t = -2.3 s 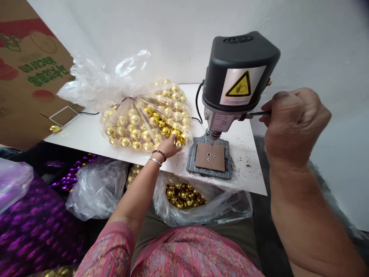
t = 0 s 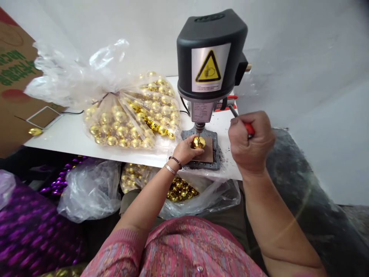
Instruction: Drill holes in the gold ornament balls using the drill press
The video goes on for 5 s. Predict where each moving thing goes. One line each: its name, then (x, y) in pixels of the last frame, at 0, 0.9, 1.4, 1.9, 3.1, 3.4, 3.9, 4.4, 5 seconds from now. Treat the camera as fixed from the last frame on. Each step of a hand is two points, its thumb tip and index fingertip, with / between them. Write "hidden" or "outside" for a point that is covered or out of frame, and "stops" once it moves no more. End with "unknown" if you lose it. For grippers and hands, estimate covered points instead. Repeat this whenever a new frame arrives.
drill press feed lever with red grip: (240, 121) (235, 121) (239, 111) (243, 99) (244, 80) (243, 80) (242, 82) (239, 100) (237, 121)
gold ornament ball: (199, 144) (199, 144) (183, 186) hidden hidden hidden hidden hidden hidden
gold ornament ball: hidden hidden hidden (174, 130) (186, 142) (190, 141) (192, 141) (199, 143) (199, 144)
left hand: (203, 151)/(198, 136) (203, 151)/(199, 137) (183, 168)/(183, 153) (173, 136)/(176, 129) (192, 145)/(189, 140) (196, 143)/(193, 138) (198, 146)/(194, 136) (202, 150)/(200, 136) (202, 150)/(201, 138)

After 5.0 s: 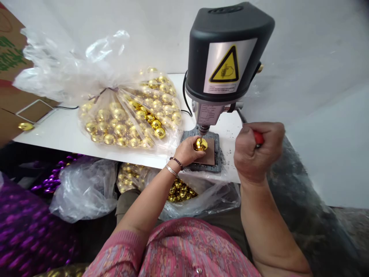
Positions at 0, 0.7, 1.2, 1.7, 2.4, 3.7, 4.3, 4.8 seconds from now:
drill press feed lever with red grip: (247, 125) (238, 129) (257, 100) (255, 103) (253, 104) (254, 84) stops
gold ornament ball: (201, 145) (201, 146) (193, 160) hidden hidden hidden hidden hidden
gold ornament ball: (160, 133) (160, 133) (160, 133) (159, 132) (169, 140) (199, 144) (194, 143) (201, 144)
left hand: (203, 152)/(203, 139) (204, 153)/(203, 139) (195, 173)/(196, 153) (159, 130)/(163, 128) (175, 143)/(171, 142) (203, 149)/(200, 138) (200, 144)/(198, 141) (204, 150)/(200, 137)
right hand: (248, 130)/(244, 130) (239, 139)/(237, 137) (274, 69)/(270, 91) (273, 79)/(268, 99) (271, 84)/(263, 101) (282, 19)/(259, 60) unknown

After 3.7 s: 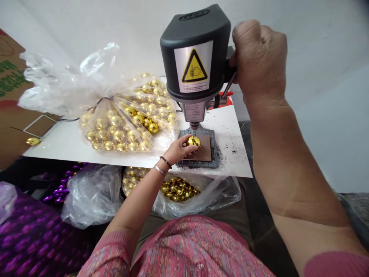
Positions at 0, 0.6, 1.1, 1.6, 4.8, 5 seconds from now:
drill press feed lever with red grip: (232, 80) (231, 81) (231, 81) (233, 114) (235, 74) (232, 79)
left hand: (198, 147)/(194, 136) (194, 142)/(193, 140) (199, 148)/(195, 136) (199, 148)/(195, 135) (184, 143)/(181, 137) (193, 144)/(191, 139)

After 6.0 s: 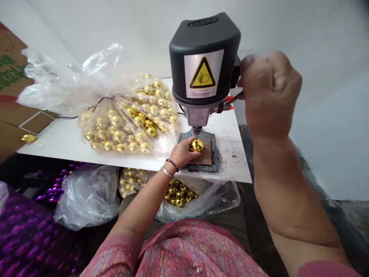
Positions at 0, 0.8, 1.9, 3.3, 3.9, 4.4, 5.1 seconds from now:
drill press feed lever with red grip: (235, 101) (233, 125) (240, 102) (239, 105) (240, 104) (238, 105) (236, 87)
gold ornament ball: (197, 145) (198, 146) (193, 153) hidden hidden hidden hidden
gold ornament ball: hidden hidden hidden hidden (154, 130) (184, 148) (192, 144)
left hand: (199, 154)/(196, 137) (199, 154)/(197, 139) (195, 161)/(193, 144) (163, 163)/(166, 156) (152, 135)/(156, 127) (185, 155)/(185, 143) (196, 150)/(191, 140)

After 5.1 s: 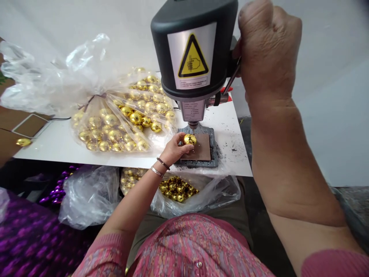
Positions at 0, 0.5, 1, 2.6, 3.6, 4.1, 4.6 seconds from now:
drill press feed lever with red grip: (234, 75) (236, 74) (231, 118) (238, 89) (236, 90) (236, 92) (236, 93)
gold ornament ball: hidden hidden hidden (153, 127) (183, 141) (190, 139) (195, 141)
left hand: (194, 145)/(189, 135) (199, 149)/(194, 133) (199, 149)/(197, 135) (153, 131)/(159, 125) (188, 142)/(184, 137) (195, 145)/(191, 135) (198, 149)/(193, 133)
right hand: outside/(242, 41) (253, 8)/(245, 46) (232, 122)/(232, 124) (250, 58)/(250, 79) (250, 50)/(250, 76) (249, 49)/(254, 77) (248, 60)/(250, 85)

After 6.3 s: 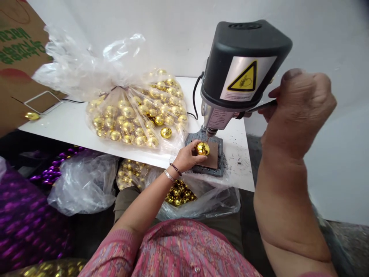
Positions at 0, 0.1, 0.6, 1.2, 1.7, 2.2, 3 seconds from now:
drill press feed lever with red grip: hidden (269, 104) (269, 105) (266, 105) (267, 103) (263, 95) (262, 95)
gold ornament ball: (202, 149) (195, 161) hidden hidden hidden hidden hidden
gold ornament ball: (166, 133) (166, 133) (166, 132) (180, 144) (197, 148) (199, 146) (204, 147)
left hand: (205, 158)/(203, 143) (196, 171)/(198, 153) (166, 133)/(167, 128) (181, 145)/(180, 138) (201, 154)/(194, 141) (203, 151)/(198, 141) (209, 155)/(206, 141)

